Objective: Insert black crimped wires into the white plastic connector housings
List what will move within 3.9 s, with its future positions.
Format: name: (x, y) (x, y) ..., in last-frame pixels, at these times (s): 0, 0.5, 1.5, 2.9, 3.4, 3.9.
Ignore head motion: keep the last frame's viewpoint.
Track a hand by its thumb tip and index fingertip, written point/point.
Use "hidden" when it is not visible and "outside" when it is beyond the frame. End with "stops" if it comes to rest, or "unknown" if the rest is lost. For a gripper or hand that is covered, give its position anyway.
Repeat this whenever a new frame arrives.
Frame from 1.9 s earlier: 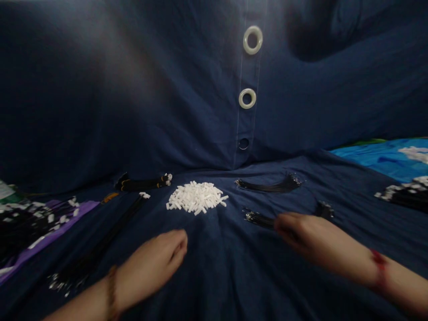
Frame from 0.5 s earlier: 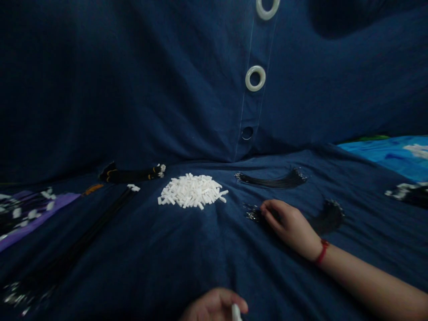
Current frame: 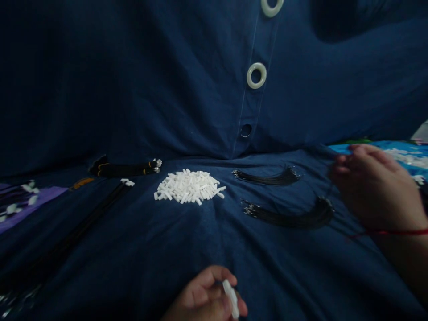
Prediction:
white plastic connector housing: hidden (228, 283) (226, 288) (229, 296) (226, 287) (224, 281)
black crimped wire: hidden hidden (278, 237) (275, 246) (277, 269) (285, 272)

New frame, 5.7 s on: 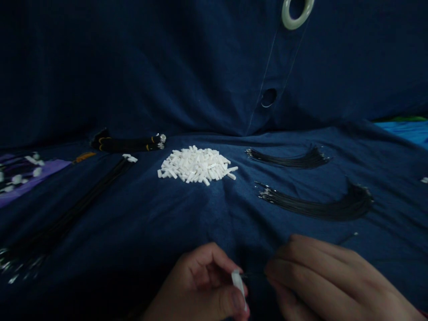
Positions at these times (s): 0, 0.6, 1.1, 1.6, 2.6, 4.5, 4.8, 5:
white plastic connector housing: (239, 289) (240, 286) (238, 283) (237, 281) (236, 279) (237, 285) (235, 279) (232, 273)
left hand: (253, 294)/(240, 279) (254, 301)/(238, 283) (254, 284)/(237, 278) (252, 277)/(237, 275) (250, 281)/(238, 280) (254, 295)/(235, 283) unknown

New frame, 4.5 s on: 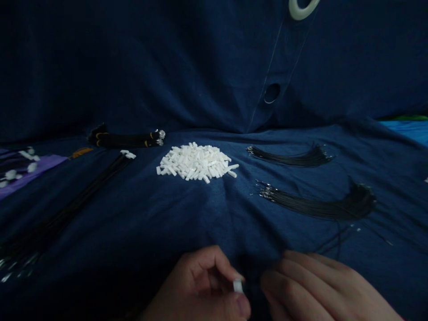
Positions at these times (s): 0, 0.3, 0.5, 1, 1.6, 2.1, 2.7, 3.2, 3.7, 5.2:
white plastic connector housing: (238, 287) (235, 280) (233, 274) (228, 263) (232, 269) (230, 261) (235, 270) stops
black crimped wire: hidden hidden hidden hidden (319, 205) (357, 185) (322, 256) (317, 255) (318, 256) (320, 260)

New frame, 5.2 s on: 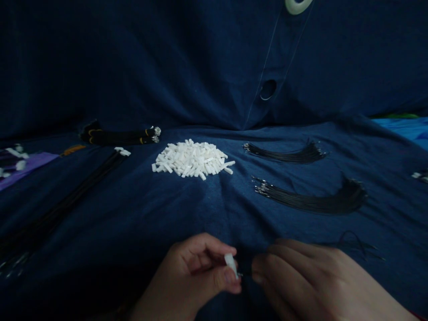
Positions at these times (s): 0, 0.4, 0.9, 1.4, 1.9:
white plastic connector housing: (231, 266) (231, 265) (233, 269) (229, 262) (220, 249)
left hand: (245, 269)/(235, 256) (243, 270)/(234, 256) (244, 277)/(233, 261) (240, 261)/(233, 251) (225, 241)/(221, 239)
right hand: (269, 267)/(265, 296) (272, 267)/(266, 293) (265, 275)/(258, 296) (263, 257)/(267, 264) (274, 190)/(273, 192)

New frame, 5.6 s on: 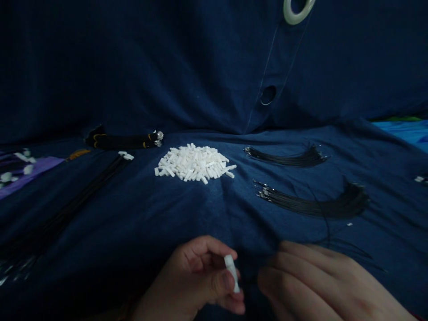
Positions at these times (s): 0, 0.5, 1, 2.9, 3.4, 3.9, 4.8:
white plastic connector housing: (232, 273) (230, 266) (230, 266) (231, 268) (231, 270) (236, 282) (233, 268)
left hand: (243, 274)/(235, 259) (241, 266)/(234, 253) (240, 264)/(233, 254) (240, 266)/(235, 255) (241, 267)/(235, 254) (250, 278)/(240, 270) (243, 270)/(235, 259)
right hand: (281, 285)/(267, 294) (287, 210)/(289, 213) (284, 195)/(286, 201) (302, 295)/(269, 290) (283, 287)/(255, 271) unknown

